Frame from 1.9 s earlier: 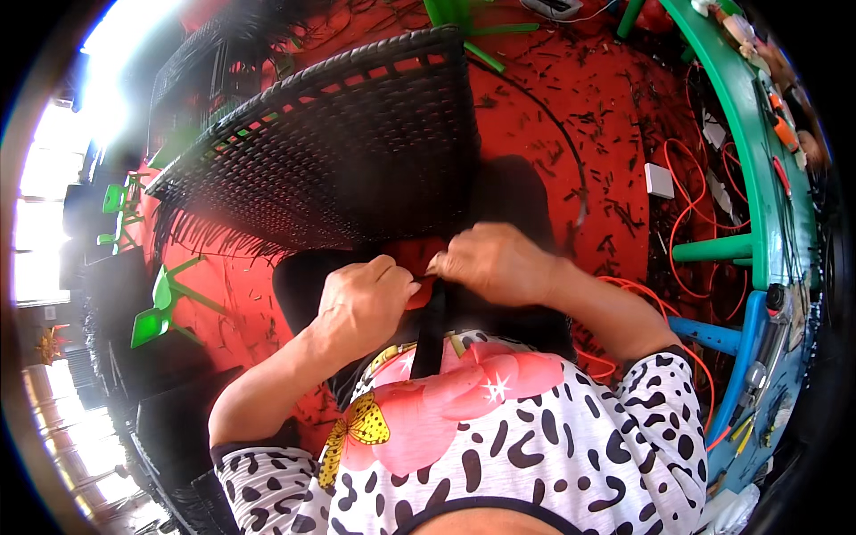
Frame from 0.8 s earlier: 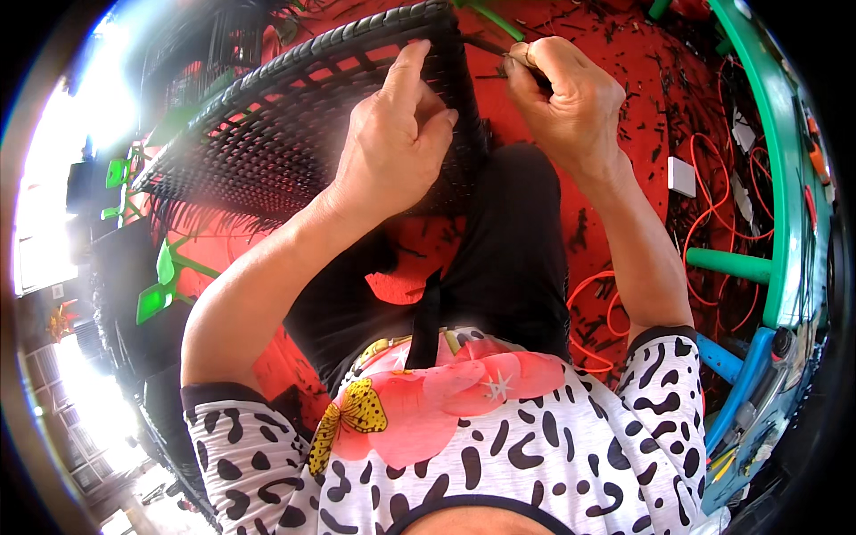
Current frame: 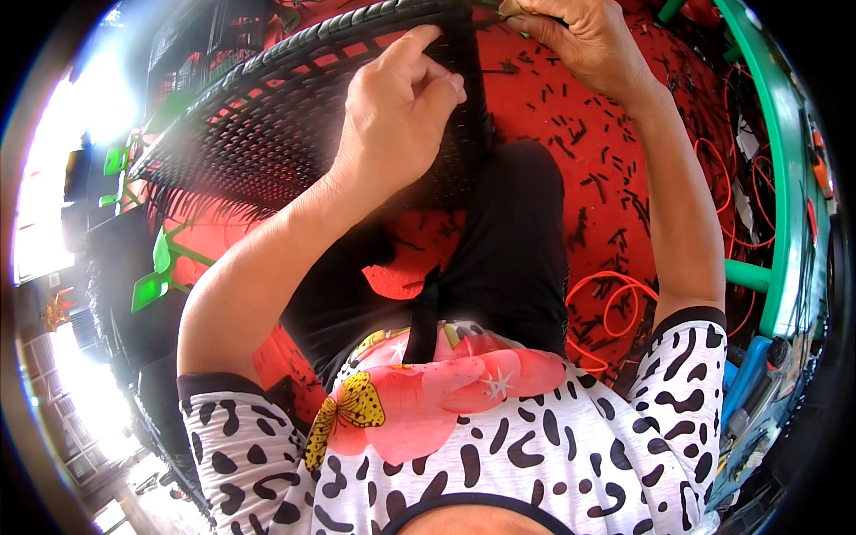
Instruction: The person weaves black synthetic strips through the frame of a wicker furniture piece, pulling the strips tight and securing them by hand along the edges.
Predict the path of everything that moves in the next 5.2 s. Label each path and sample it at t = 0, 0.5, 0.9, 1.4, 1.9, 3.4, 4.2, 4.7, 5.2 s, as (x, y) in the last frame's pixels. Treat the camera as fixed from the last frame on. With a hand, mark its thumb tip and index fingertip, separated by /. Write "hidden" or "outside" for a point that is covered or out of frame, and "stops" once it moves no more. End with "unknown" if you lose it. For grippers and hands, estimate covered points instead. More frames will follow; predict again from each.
long black synthetic wicker strip: (487, 21) (452, 33) (502, 19) (170, 210) (159, 227) (157, 233) (144, 245) (156, 232) (194, 188)
left hand: (444, 76)/(438, 29) (402, 38)/(400, 38) (150, 207)/(147, 203) (121, 332)/(119, 336) (109, 322)/(109, 327) (99, 315)/(99, 320) (102, 323)/(102, 329) (109, 308)/(109, 313) (111, 291)/(113, 293)
right hand: (513, 19)/(510, 8) (492, 38)/(491, 21) (619, 28)/(616, 17) (499, 27)/outside (457, 31)/(442, 5) (483, 9)/outside (480, 13)/outside (480, 16)/outside (476, 12)/outside

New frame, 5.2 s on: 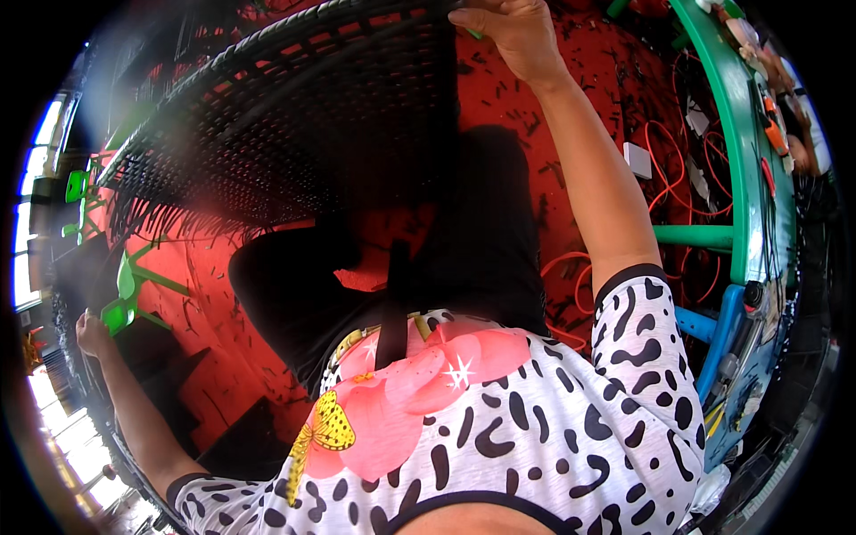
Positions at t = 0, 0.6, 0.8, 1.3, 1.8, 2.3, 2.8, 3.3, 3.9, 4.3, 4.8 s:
long black synthetic wicker strip: (174, 181) (331, 96) (310, 105) (357, 81) (491, 56) (490, 15) (338, 109) (557, 107) (351, 237) (362, 201) (393, 200)
left hand: (86, 304)/(88, 306) (108, 274)/(108, 271) (118, 261)/(119, 257) (147, 222)/(139, 219) (467, 66)/(482, 22) (547, 81)/(534, 74) (501, 204)/(508, 175) (485, 206)/(509, 153) (335, 412)/(339, 399) (286, 400)/(281, 395) (290, 366)/(280, 352)
right hand: (454, 3)/outside (504, 4)/outside (502, 1)/outside (527, 12)/(538, 3) (508, 80)/(506, 37) (501, 70)/(497, 67) (547, 165)/(537, 96) (509, 261)/(501, 253) (539, 87)/(495, 74) (442, 24)/(447, 38) (492, 30)/(473, 26)

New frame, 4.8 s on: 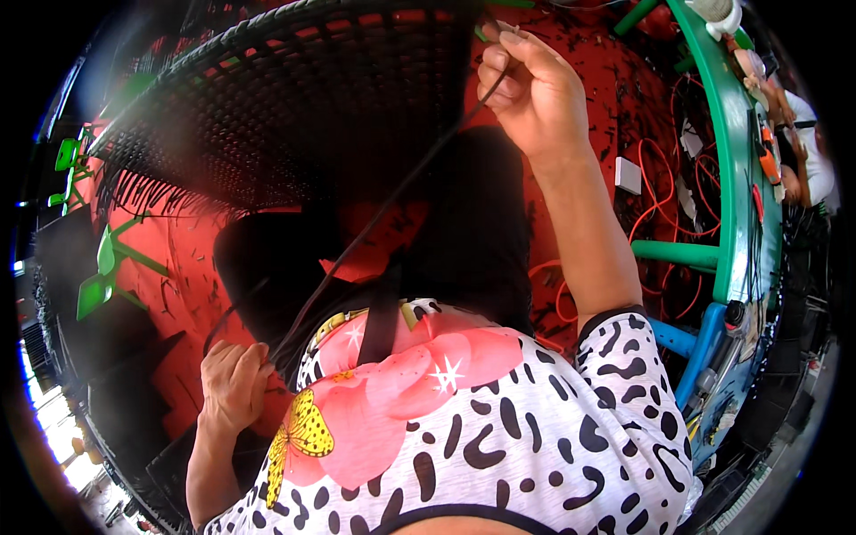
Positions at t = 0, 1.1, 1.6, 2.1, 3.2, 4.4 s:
long black synthetic wicker strip: (395, 198) (517, 204) (519, 162) (586, 172) (393, 63) (543, 100)
left hand: (271, 365)/(261, 350) outside outside outside (371, 85)/(379, 93) (402, 196)/(381, 201)
right hand: (512, 36)/(493, 29) (460, 4)/(443, 1) outside outside/(522, 5) (415, 84)/(397, 23) (462, 208)/(437, 156)

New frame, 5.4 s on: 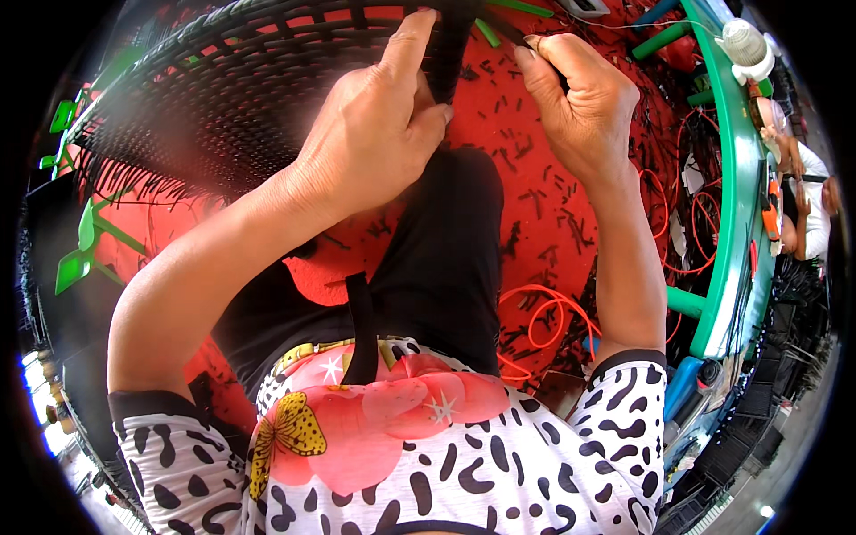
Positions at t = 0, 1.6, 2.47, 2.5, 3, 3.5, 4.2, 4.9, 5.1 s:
long black synthetic wicker strip: (506, 29) (418, 28) (403, 12) (403, 10) (342, 23) (369, 16) (288, 31) (313, 13) (316, 7)
left hand: (430, 117)/(405, 11) (372, 61)/(364, 28) (382, 23)/(389, 14) (381, 27)/(389, 20) (311, 46)/(317, 31) (365, 56)/(350, 5) (266, 63)/(272, 33) (310, 62)/(288, 9) (294, 41)/(273, 6)
right hand: (518, 46)/(528, 46) (435, 45)/(438, 36) (420, 19)/(440, 8) (419, 18)/(438, 6) (363, 26)/(370, 17) (375, 10)/(401, 8) (296, 30)/(298, 18) (323, 16)/(345, 7) (339, 6)/(368, 4)

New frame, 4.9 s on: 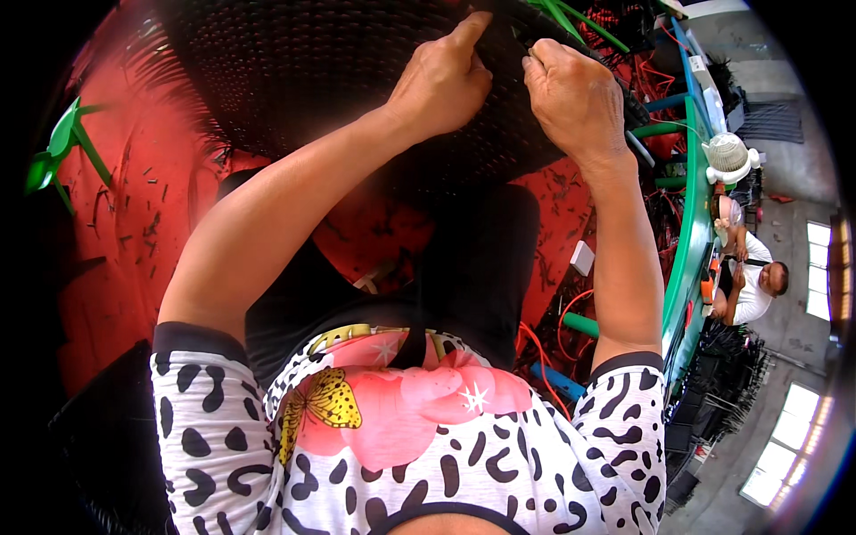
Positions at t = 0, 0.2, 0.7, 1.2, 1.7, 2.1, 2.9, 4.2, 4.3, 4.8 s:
long black synthetic wicker strip: (511, 40) (514, 37) (521, 42) (523, 34) (514, 36) (510, 29) (505, 26) (484, 24) (484, 35) (467, 112)
left hand: (477, 72)/(480, 15) (475, 46)/(480, 7) (481, 48)/(484, 13) (485, 34)/(483, 12) (489, 54)/(485, 15) (492, 41)/(480, 10) (490, 33)/(477, 10) (469, 4)/(469, 4) stops
right hand: (527, 53)/(541, 57) (536, 53)/(548, 63) (545, 53)/(554, 64) (548, 52)/(554, 61) (533, 51)/(544, 55) (535, 39)/(544, 45) (537, 35)/(539, 42) (496, 54)/(513, 33) (496, 88)/(520, 57) (475, 184)/(474, 174)

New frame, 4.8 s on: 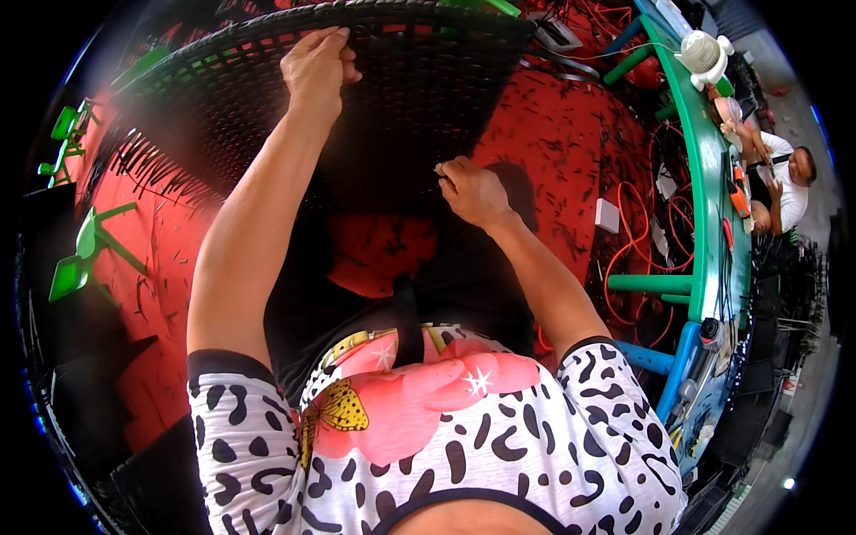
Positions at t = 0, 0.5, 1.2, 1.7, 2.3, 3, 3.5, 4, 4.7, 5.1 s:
long black synthetic wicker strip: (399, 114) (387, 123) (552, 66) (553, 103) (544, 167) (506, 72) (518, 78) (509, 77) (515, 77) (536, 88)
left hand: (346, 26)/(347, 25) (312, 40)/(315, 41) (325, 31)/(324, 37) (367, 83)/(373, 82) (507, 226)/(507, 232) (352, 86)/(332, 31) (337, 88)/(324, 36) (327, 94)/(317, 35) (317, 89)/(303, 35) (425, 86)/(452, 32)
right hand: (444, 176)/(440, 167) (443, 181)/(442, 171) (547, 65)/(551, 57) (576, 169)/(582, 175) (489, 279)/(493, 271) (514, 74)/(508, 36) (525, 80)/(519, 48) (513, 84)/(509, 48) (519, 82)/(512, 52) (518, 93)/(511, 89)

